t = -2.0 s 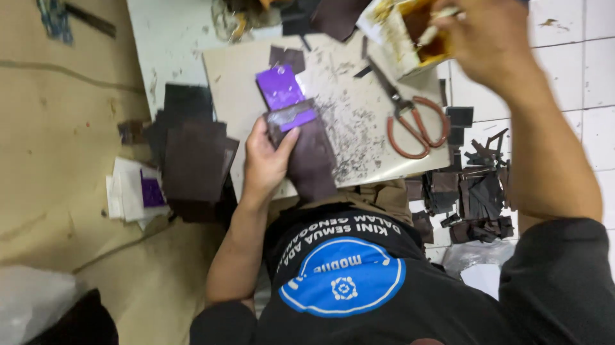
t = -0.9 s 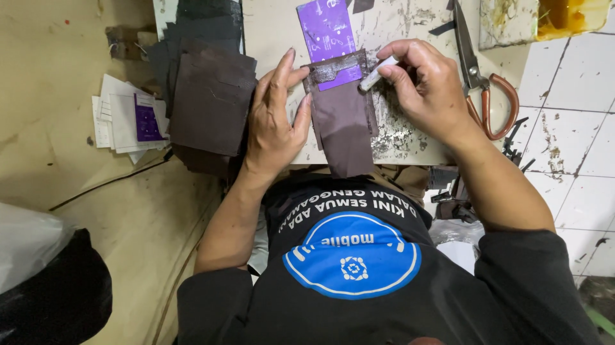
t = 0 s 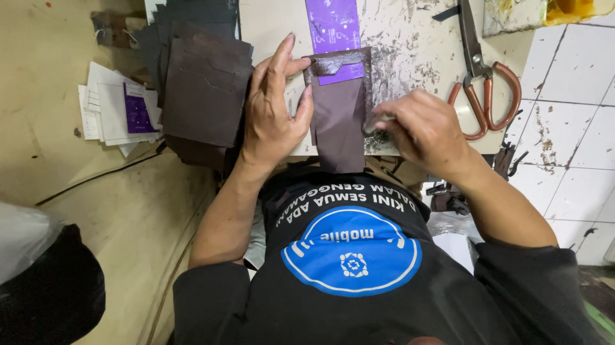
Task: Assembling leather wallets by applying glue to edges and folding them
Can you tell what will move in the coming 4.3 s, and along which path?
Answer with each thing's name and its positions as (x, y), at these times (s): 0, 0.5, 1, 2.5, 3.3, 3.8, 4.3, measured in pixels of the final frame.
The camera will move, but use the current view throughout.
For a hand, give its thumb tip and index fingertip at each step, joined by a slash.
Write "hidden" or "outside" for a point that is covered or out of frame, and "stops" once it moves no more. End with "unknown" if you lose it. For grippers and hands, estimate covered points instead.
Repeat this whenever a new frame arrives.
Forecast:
brown leather card-slot panel with lining: (341, 96) (338, 99) (327, 112) (347, 92) (339, 76) stops
purple plastic card: (333, 27) (330, 27) (331, 26) (340, 14) (330, 6) stops
white glue applicator stick: (378, 123) (372, 99) (320, 74) (452, 42) (452, 47) stops
left hand: (310, 87)/(286, 41) (291, 78)/(283, 45) (285, 80)/(280, 41) (337, 138)/(347, 123) (323, 71)/(313, 77) (322, 67)/(312, 76) (322, 66)/(312, 76)
right hand: (377, 120)/(377, 114) (372, 105)/(376, 91) (313, 71)/(313, 67) (440, 74)/(453, 64) (366, 67)/(362, 59) (362, 70)/(354, 55) (364, 64)/(352, 52)

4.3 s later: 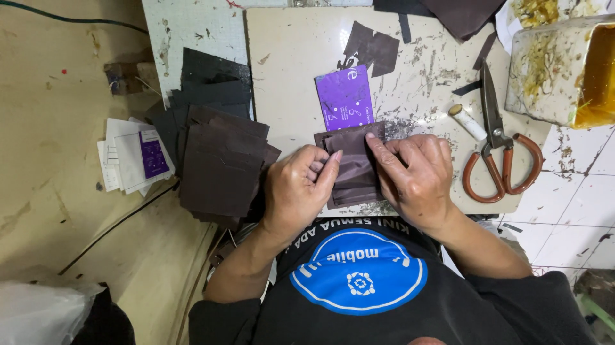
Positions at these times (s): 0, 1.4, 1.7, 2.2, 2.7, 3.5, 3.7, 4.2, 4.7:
brown leather card-slot panel with lining: (354, 164) (353, 175) (355, 178) (356, 181) (375, 178) (373, 181) (370, 189) (367, 180) (371, 170)
purple plastic card: (345, 99) (331, 117) (333, 119) (334, 121) (369, 111) (365, 112) (358, 118) (364, 115) (367, 110)
left hand: (337, 156)/(328, 164) (335, 172)/(326, 178) (332, 176)/(319, 172) (327, 188)/(334, 163) (329, 173)/(353, 151) (315, 161)/(347, 139) (318, 164)/(348, 145) (321, 172)/(344, 149) (418, 234)/(401, 162)
right hand: (380, 155)/(368, 142) (367, 154)/(364, 142) (360, 150)/(368, 146) (350, 147)/(378, 145) (431, 124)/(448, 111) (376, 154)/(404, 111) (338, 170)/(372, 122) (359, 220)/(368, 144) (407, 122)/(392, 100)

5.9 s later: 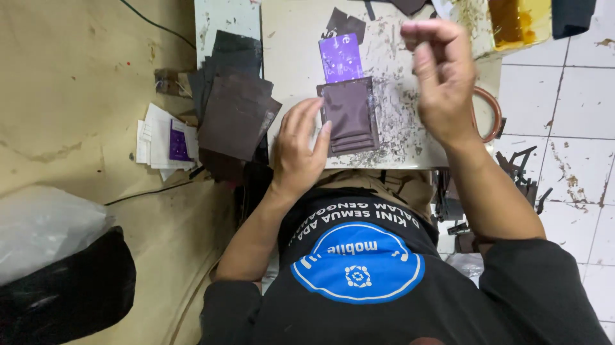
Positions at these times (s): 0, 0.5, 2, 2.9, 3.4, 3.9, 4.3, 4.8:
white glue applicator stick: (429, 80) (429, 80) (460, 83) (516, 4) (444, 80) (364, 63) (366, 86) (378, 139)
left hand: (327, 125)/(319, 101) (340, 121)/(344, 103) (360, 118)/(355, 86) (340, 119)/(330, 84) (355, 129)/(351, 94) stops
right hand: (417, 51)/(412, 27) (366, 102)/(352, 71) (456, 87)/(461, 76) (521, 0)/outside (451, 72)/(443, 56) (368, 58)/(364, 46) (370, 81)/(365, 71) (379, 133)/(374, 127)

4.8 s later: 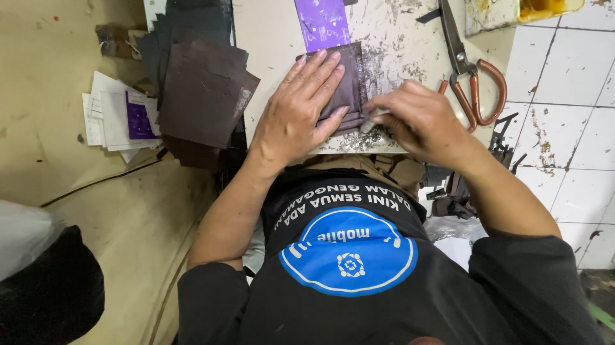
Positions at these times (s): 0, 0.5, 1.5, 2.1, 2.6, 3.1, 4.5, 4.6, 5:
brown leather card-slot panel with lining: (342, 90) (344, 91) (336, 89) (336, 89) (336, 89) (342, 97) (354, 112) (352, 109) (345, 113)
purple plastic card: (322, 23) (322, 23) (322, 23) (322, 23) (322, 23) (305, 35) (307, 34) (301, 27) (250, 121)
white glue applicator stick: (375, 121) (385, 123) outside (313, 42) (320, 118) (431, 87) (446, 95) (450, 97) (436, 90)
left hand: (346, 109)/(344, 66) (349, 110)/(346, 62) (300, 59)/(273, 12) (298, 58)/(270, 11) (298, 59)/(283, 23) (303, 95)/(300, 70) (352, 102)/(380, 67) (354, 108)/(389, 59) (348, 113)/(326, 76)
right hand: (376, 113)/(370, 107) (396, 112)/(381, 113) outside (314, 35)/(311, 22) (322, 108)/(316, 104) (438, 81)/(439, 68) (458, 92)/(461, 79) (462, 93)/(466, 80) (442, 87)/(447, 73)

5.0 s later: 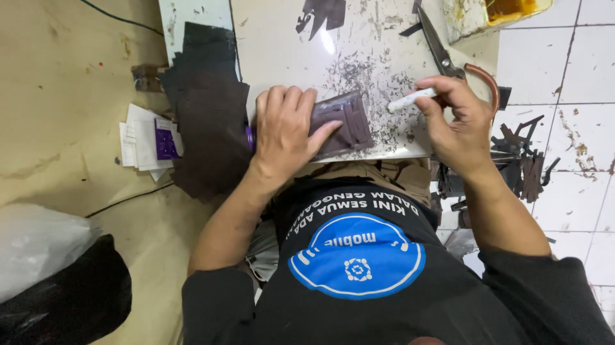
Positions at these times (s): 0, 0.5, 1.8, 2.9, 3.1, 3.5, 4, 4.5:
brown leather card-slot panel with lining: (332, 126) (331, 126) (364, 116) (312, 117) (312, 117) (312, 117) (352, 113) (355, 108)
purple plastic card: (251, 139) (263, 149) (282, 123) (304, 125) (304, 126) (306, 124) (302, 128) (276, 121)
white glue applicator stick: (411, 99) (358, 97) outside (326, 98) (333, 110) (382, 95) (420, 50) (420, 55)
left hand: (337, 126)/(314, 95) (344, 124)/(330, 95) (381, 103)/(372, 60) (307, 120)/(301, 98) (306, 120)/(301, 100) (310, 121)/(301, 105) (310, 122)/(307, 110) (265, 115)/(265, 99)
right hand: (417, 96)/(420, 83) (358, 95)/(353, 84) outside (318, 94)/(316, 88) (322, 109)/(319, 107) (386, 99)/(386, 94) (402, 80)/(403, 66) (390, 88)/(395, 73)

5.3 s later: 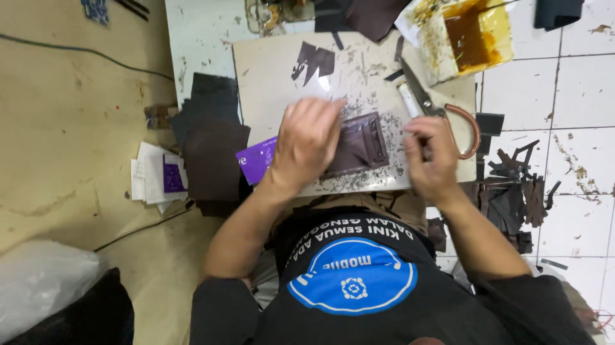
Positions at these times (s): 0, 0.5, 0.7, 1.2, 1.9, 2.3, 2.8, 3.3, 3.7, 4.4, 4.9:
brown rectangular lining piece: hidden (382, 19) (380, 47) (351, 173) (342, 145) (342, 144) (341, 143) (343, 144) (337, 144) (348, 146) (340, 149)
left hand: (339, 119)/(347, 106) (379, 23)/(380, 20) (370, 63)/(378, 52) (325, 180)/(324, 180) (322, 147)/(311, 157) (325, 148)/(312, 157) (324, 147)/(311, 157) (324, 153)/(308, 159) (320, 164)/(316, 146) (354, 174)/(337, 138) (393, 210)/(383, 153)
right hand: (406, 132)/(405, 127) (390, 149)/(392, 137) (399, 145)/(412, 130) (377, 163)/(398, 145) (365, 134)/(365, 130) (365, 132)/(362, 125) (365, 129)/(362, 123) (366, 130)/(364, 123) (316, 180)/(314, 140) (393, 127)/(390, 96) (373, 127)/(369, 94)

